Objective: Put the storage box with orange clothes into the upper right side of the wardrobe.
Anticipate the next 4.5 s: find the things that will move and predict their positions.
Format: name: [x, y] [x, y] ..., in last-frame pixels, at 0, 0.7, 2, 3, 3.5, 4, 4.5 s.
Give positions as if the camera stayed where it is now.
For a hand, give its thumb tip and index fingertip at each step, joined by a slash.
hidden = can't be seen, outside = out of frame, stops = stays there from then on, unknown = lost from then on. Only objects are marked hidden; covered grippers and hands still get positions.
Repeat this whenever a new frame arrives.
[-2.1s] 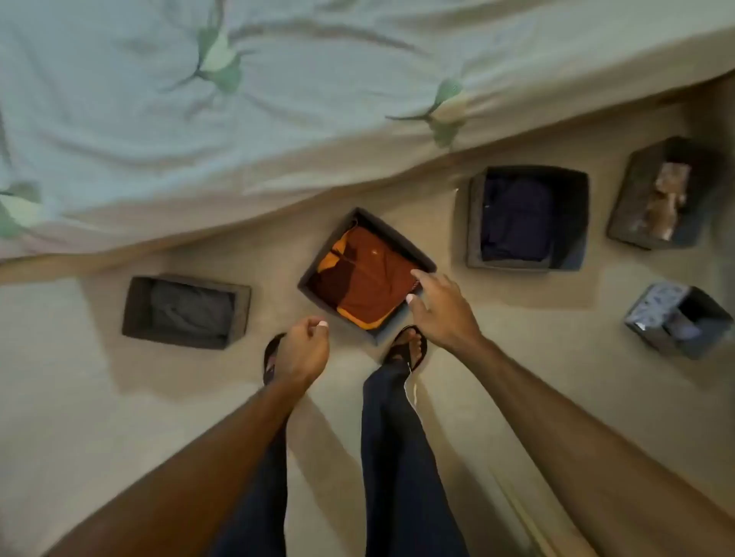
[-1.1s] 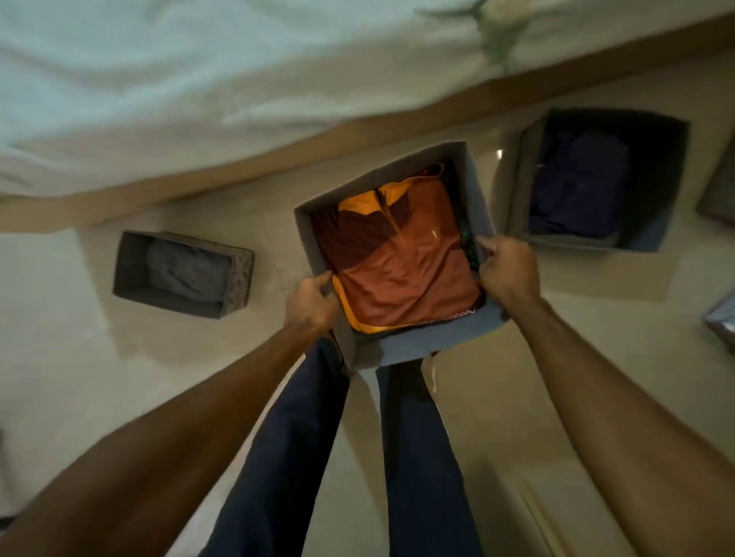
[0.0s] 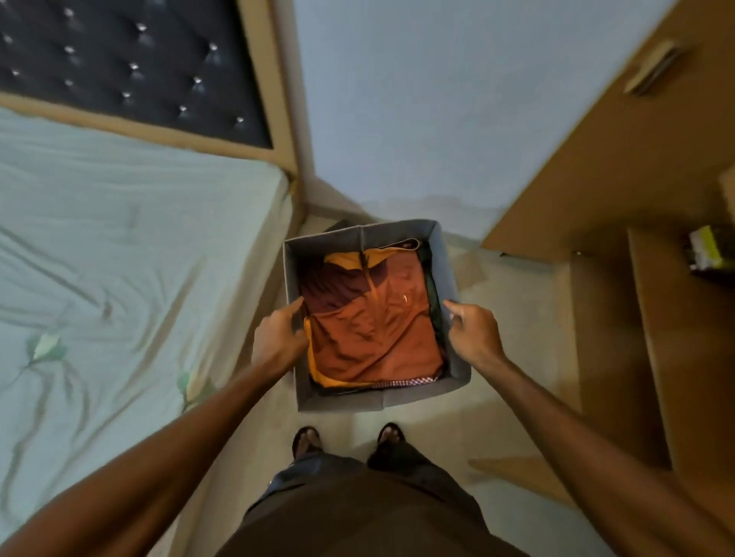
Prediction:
storage box with orange clothes: [373, 315] [623, 196] outside outside outside outside outside
left hand: [320, 322]/[308, 296] [571, 170]/[566, 160] outside outside outside outside outside
right hand: [458, 318]/[446, 302] [691, 241]/[681, 232] outside outside outside outside outside

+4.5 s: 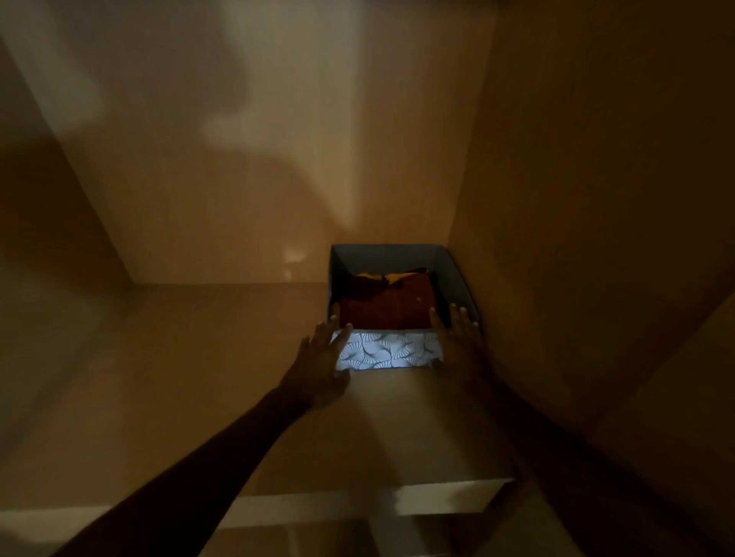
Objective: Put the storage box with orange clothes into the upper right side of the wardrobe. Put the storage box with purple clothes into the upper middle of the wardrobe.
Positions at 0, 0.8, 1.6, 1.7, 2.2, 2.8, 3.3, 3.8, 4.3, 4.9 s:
left hand: [355, 369]/[347, 321] outside unknown
right hand: [419, 354]/[438, 307] [236, 556]/[228, 518] unknown

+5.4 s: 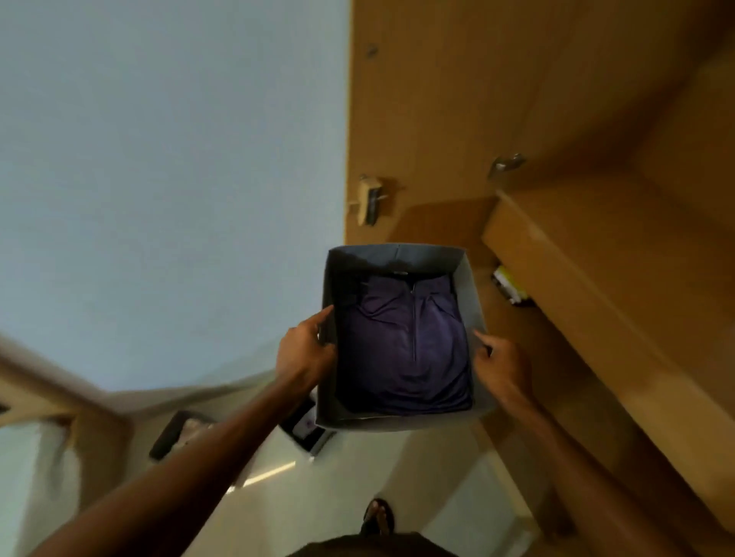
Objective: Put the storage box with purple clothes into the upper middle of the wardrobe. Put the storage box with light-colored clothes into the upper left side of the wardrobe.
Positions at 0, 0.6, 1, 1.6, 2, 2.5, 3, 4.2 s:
storage box with purple clothes: [403, 339] [580, 250] [631, 232] [683, 209] [688, 212] [732, 199] outside [690, 203]
left hand: [326, 347]/[333, 304] [506, 230]/[526, 204] [579, 201]/[596, 189] [584, 224]/[614, 213] [589, 242]/[618, 216] [645, 239]/[676, 195] [668, 230]/[691, 193] [416, 270]/[414, 266]
right hand: [483, 351]/[476, 329] [663, 304]/[658, 282] [714, 291]/[712, 281] [690, 263]/outside [694, 284]/outside [733, 305]/outside outside [481, 269]/[476, 263]

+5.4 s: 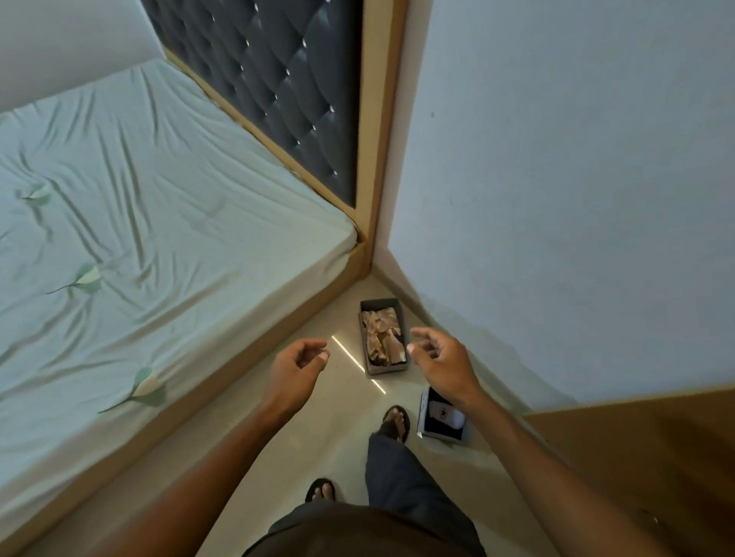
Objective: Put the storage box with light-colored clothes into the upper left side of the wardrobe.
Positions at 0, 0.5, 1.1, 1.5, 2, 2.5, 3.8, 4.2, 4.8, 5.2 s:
storage box with light-colored clothes: [384, 335] [384, 335] [382, 328] [369, 334] [361, 341] [358, 352] [530, 483] outside outside outside
left hand: [325, 356]/[327, 344] [360, 317]/[360, 315] [374, 355]/[373, 356] [346, 347]/[339, 347] [336, 356]/[331, 356] [334, 368]/[332, 370] [466, 417]/[480, 415] outside outside outside
right hand: [410, 346]/[409, 331] [401, 316]/[399, 311] [401, 344]/[403, 339] [386, 344]/[391, 334] [387, 345]/[388, 336] [388, 348]/[387, 346] outside outside outside outside

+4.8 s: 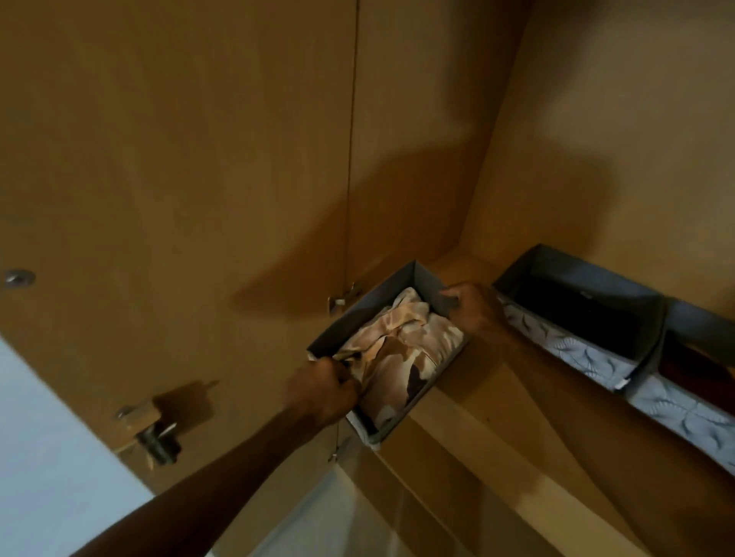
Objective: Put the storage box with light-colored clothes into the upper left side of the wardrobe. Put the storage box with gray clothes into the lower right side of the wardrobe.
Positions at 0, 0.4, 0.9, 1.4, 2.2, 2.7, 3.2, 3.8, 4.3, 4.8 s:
storage box with light-colored clothes: [390, 353] [416, 307] [448, 272] [452, 262] [465, 254] [467, 249] [476, 247] hidden hidden hidden
left hand: [354, 380]/[347, 391] [397, 327]/[395, 315] [400, 310]/[417, 274] [411, 295]/[431, 263] [431, 289]/[449, 256] [439, 272]/[434, 243] [374, 330]/[376, 322] outside unknown
right hand: [451, 308]/[441, 296] [458, 266]/[456, 251] [427, 312]/[438, 308] [444, 297]/[443, 278] [469, 282]/[488, 268] [466, 274]/[477, 257] [430, 319]/[430, 307] [282, 499]/[269, 482] outside unknown

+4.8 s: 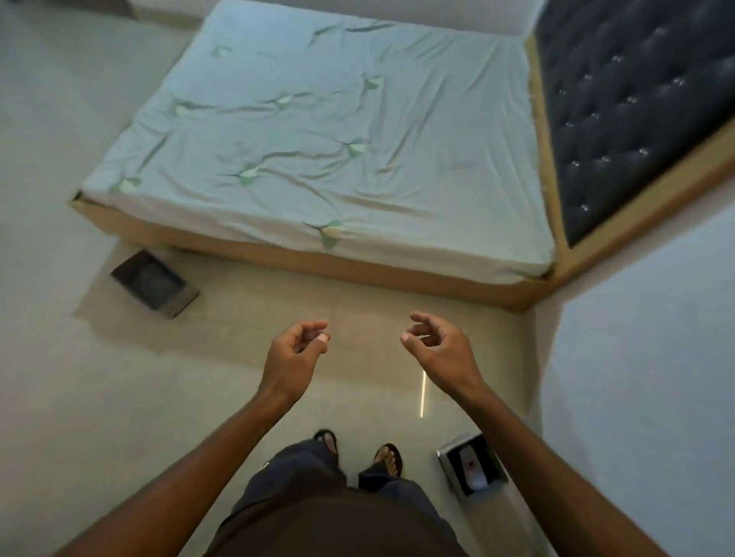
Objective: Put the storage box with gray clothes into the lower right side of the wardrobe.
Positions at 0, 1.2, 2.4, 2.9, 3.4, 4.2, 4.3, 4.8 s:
storage box with gray clothes: [155, 284] [155, 284] [115, 269] [111, 241] [229, 254] [439, 393] [458, 430] outside
left hand: [323, 338]/[328, 326] [29, 232]/[29, 229] [61, 265]/[72, 267] [25, 217]/[42, 211] [153, 217]/[180, 209] [422, 322]/[454, 334] [449, 355]/[481, 372] outside
right hand: [404, 334]/[410, 315] [62, 198]/[71, 196] [115, 251]/[118, 255] [97, 225]/[107, 222] [211, 267]/[227, 257] [411, 429]/[434, 431] [424, 470]/[448, 475] outside

